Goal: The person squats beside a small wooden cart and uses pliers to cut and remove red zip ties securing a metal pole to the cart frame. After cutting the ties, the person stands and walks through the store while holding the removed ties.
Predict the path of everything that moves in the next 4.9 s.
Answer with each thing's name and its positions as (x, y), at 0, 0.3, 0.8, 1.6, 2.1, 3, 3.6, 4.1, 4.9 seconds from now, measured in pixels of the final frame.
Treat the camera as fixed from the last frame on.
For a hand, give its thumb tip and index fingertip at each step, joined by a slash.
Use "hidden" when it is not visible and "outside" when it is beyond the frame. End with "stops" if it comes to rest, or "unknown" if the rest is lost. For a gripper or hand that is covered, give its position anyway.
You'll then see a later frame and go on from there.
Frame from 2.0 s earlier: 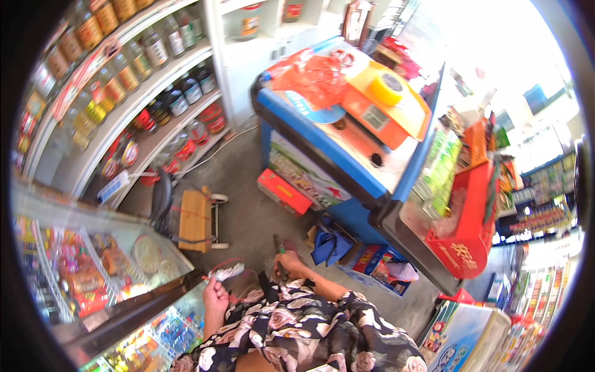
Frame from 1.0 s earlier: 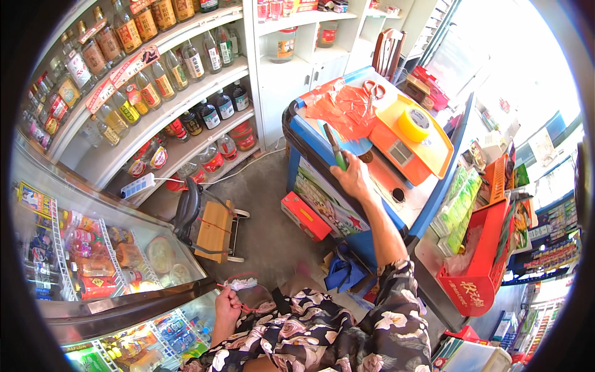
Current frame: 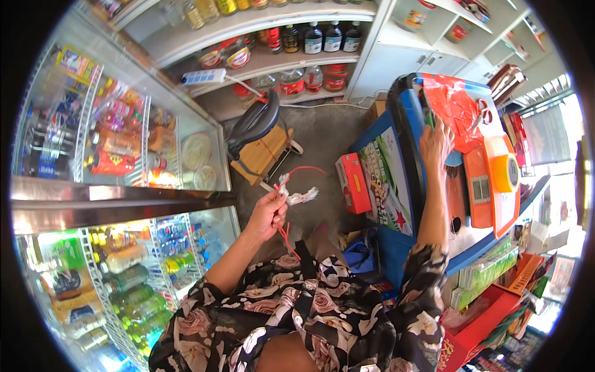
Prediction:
long red wire tie: (279, 193) (282, 198) (281, 187) (314, 183) (327, 218) (312, 192) (336, 242) (287, 205) (325, 236)
twisted white plastic strip: (297, 196) (294, 201) (332, 207) (320, 194) (341, 193) (371, 139) (399, 205) (354, 244) (354, 269)
left hand: (283, 196)/(284, 198) (287, 197)/(287, 199) (285, 193)/(287, 198) (299, 210)/(295, 210) (304, 234)/(304, 230) (279, 224)/(282, 221) (279, 196)/(280, 199) (285, 185)/(287, 183) (317, 192)/(321, 195)
right hand: (426, 128)/(433, 120) (311, 205)/(316, 182) (329, 207)/(324, 205) (315, 192)/(312, 197) (370, 168)/(361, 169) (361, 139)/(358, 142) (385, 215)/(385, 212) (351, 257)/(351, 254) (353, 262)/(346, 262)

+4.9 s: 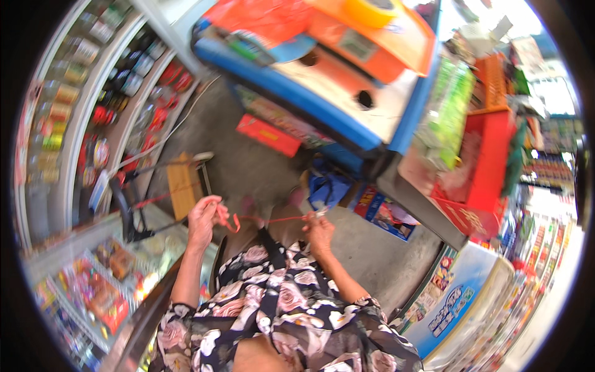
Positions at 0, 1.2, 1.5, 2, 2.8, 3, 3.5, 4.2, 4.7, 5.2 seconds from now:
long red wire tie: (260, 220) (336, 205) (280, 182) (168, 127) (217, 163) (193, 168) (200, 150) (302, 97) (297, 109) (307, 107)
twisted white plastic strip: (321, 212) (356, 202) (310, 172) (303, 153) (413, 122) (407, 130) (407, 130) (407, 130) (407, 130) (387, 129)
thin white wire tie: (322, 87) (322, 87) (322, 87) (322, 87) (322, 87) (309, 79) (316, 63) (338, 86) (339, 132) (344, 151)
left hand: (215, 201)/(221, 198) (362, 180)/(364, 172) (266, 189)/(267, 192) (176, 135)/(187, 132) (213, 150)/(228, 149) (187, 155)/(201, 151) (200, 141)/(214, 138) (298, 82)/(307, 75) (296, 95)/(307, 93) (296, 86)/(306, 88)
right hand: (309, 213)/(306, 217) (345, 204)/(337, 206) (300, 179)/(292, 181) (324, 171)/(312, 168) (362, 101)/(362, 93) (325, 89)/(331, 83) (333, 75)/(338, 75) (360, 102)/(360, 101) (375, 145)/(376, 133) (397, 146)/(397, 140)

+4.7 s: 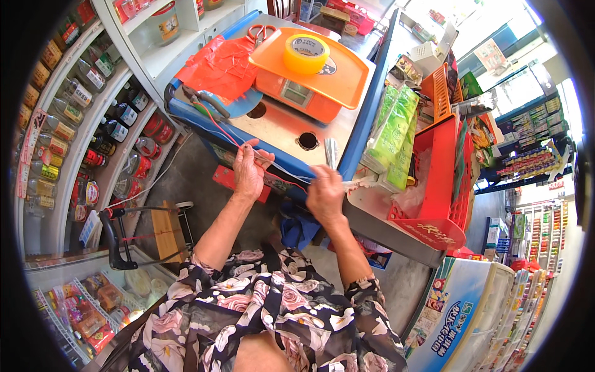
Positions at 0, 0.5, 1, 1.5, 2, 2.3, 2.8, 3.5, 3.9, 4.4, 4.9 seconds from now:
long red wire tie: (249, 155) (256, 153) (221, 161) (239, 165) (243, 212) (238, 216) (214, 198) (231, 186) (238, 189) (233, 186) (246, 175)
twisted white plastic strip: (358, 184) (332, 164) (373, 165) (376, 220) (255, 205) (257, 204) (259, 205) (278, 201) (397, 178) (385, 197) (385, 197)
thin white wire tie: (284, 171) (291, 188) (229, 200) (262, 154) (280, 195) (274, 193) (239, 160) (226, 194) (240, 192) (233, 191) (278, 143)
short red wire tie: (363, 180) (363, 180) (363, 180) (363, 180) (363, 180) (363, 180) (363, 180) (363, 180) (363, 180) (357, 183) (368, 195)
left hand: (247, 144)/(257, 142) (245, 136)/(254, 137) (173, 101)/(185, 102) (223, 179)/(222, 189) (233, 222)/(230, 229) (223, 228)/(227, 239) (208, 215)/(217, 221) (208, 205)/(212, 207) (218, 207)/(221, 211) (215, 208)/(220, 212) (227, 198)/(230, 203)
right hand: (317, 179)/(315, 168) (343, 177)/(343, 172) (383, 171)/(380, 170) (393, 208)/(387, 196) (238, 211)/(235, 210) (235, 211)/(233, 215) (251, 216)/(254, 223) (285, 206)/(284, 208) (401, 187)/(411, 188) (367, 183)/(369, 186) (376, 198)/(377, 197)

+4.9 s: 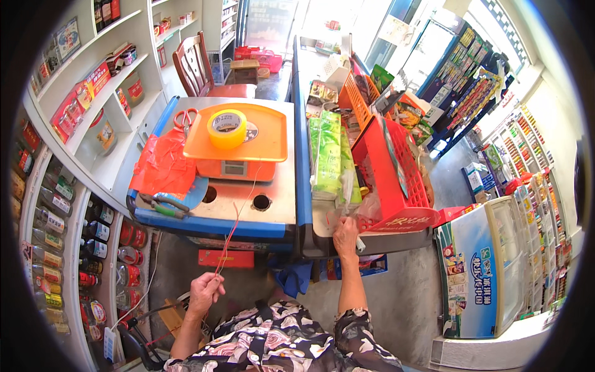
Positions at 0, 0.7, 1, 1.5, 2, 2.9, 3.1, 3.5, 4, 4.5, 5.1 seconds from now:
long red wire tie: (224, 253) (239, 261) (233, 265) (254, 272) (239, 275) (280, 274) (286, 276) (254, 314) (194, 255) (222, 291) (265, 305)
thin white wire tie: (237, 216) (245, 244) (237, 257) (262, 265) (246, 266) (285, 254) (289, 255) (299, 273) (190, 232) (224, 259) (270, 279)
short red wire tie: (333, 221) (236, 278) (260, 263) (233, 283) (237, 295) (251, 307) (249, 302) (241, 314) (196, 275) (220, 316) (213, 327)
left hand: (217, 278)/(222, 281) (231, 278)/(236, 274) (229, 283)/(231, 282) (241, 296)/(239, 286) (233, 291)/(234, 289) (248, 311)/(248, 310) (248, 312)/(249, 311) (243, 322)/(245, 316) (179, 270)/(185, 271) (213, 303)/(215, 306) (232, 332)/(231, 334)
right hand: (342, 220)/(342, 219) (246, 274)/(245, 275) (258, 267)/(255, 268) (241, 284)/(240, 284) (247, 304)/(246, 300) (251, 302)/(249, 300) (252, 292)/(253, 289) (234, 303)/(231, 299) (212, 295)/(207, 291) (223, 312)/(216, 309) (226, 329)/(225, 323)

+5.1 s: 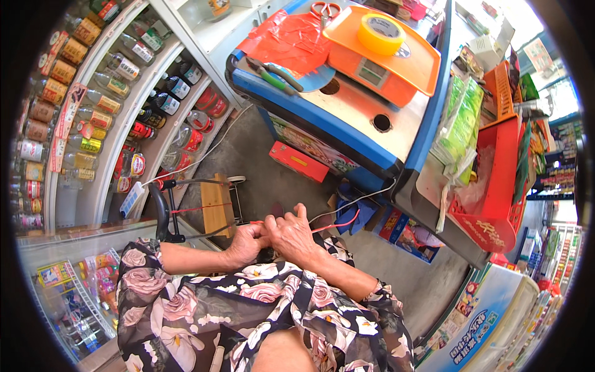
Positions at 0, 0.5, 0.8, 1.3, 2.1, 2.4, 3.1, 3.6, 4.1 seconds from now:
long red wire tie: (327, 228) (278, 208) (297, 212) (319, 208) (330, 207) (328, 204) (334, 206) (340, 213) (330, 215)
thin white wire tie: (349, 205) (279, 196) (292, 203) (324, 192) (328, 200) (329, 196) (335, 195) (335, 206) hidden
short red wire tie: (258, 223) (249, 224) (245, 224) (273, 208) (273, 208) (271, 206) hidden hidden hidden
left hand: (274, 238)/(271, 239) (245, 247)/(245, 247) (261, 254)/(262, 248) (283, 235)/(285, 236) (286, 225)/(285, 234) (280, 222)/(281, 229) (284, 224)/(283, 219) (282, 220)/(284, 213) (277, 223)/(272, 219)
right hand: (272, 232)/(275, 226) (237, 237)/(242, 227) (256, 231)/(253, 229) (280, 216)/(278, 211) (282, 222)/(280, 216) (289, 222)/(290, 219) (294, 221)/(293, 218) (290, 223)/(287, 219) (285, 223)/(284, 223)

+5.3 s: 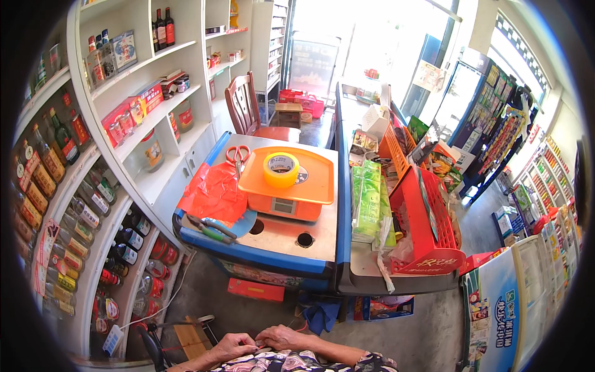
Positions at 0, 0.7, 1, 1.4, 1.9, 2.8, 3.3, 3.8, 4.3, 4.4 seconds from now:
long red wire tie: (301, 327) (244, 333) (251, 317) (241, 311) (208, 306) (204, 298) (208, 296) (223, 303) (236, 307) (237, 307)
thin white wire tie: hidden (301, 317) (321, 327) (218, 308) (206, 304) (184, 297) (188, 297) (201, 301) (210, 304) (211, 305)
short red wire tie: hidden hidden (241, 311) (231, 305) (229, 305) (227, 305) (229, 305) (232, 310) stops
left hand: (254, 348)/(254, 348) (195, 308)/(193, 304) (160, 272)/(162, 274) (217, 329)/(221, 334) (220, 307)/(227, 308) (212, 299)/(222, 301) (214, 300)/(224, 297) (246, 315)/(241, 303) (256, 325)/(249, 309) (256, 325)/(252, 313)
right hand: (264, 342)/(262, 341) (256, 332)/(252, 330) (260, 323)/(259, 321) (253, 316)/(251, 312) (239, 315)/(229, 307) (250, 316)/(243, 305) (245, 314)/(243, 302) (250, 313)/(250, 310) (258, 319)/(258, 321) (257, 320)/(258, 322)

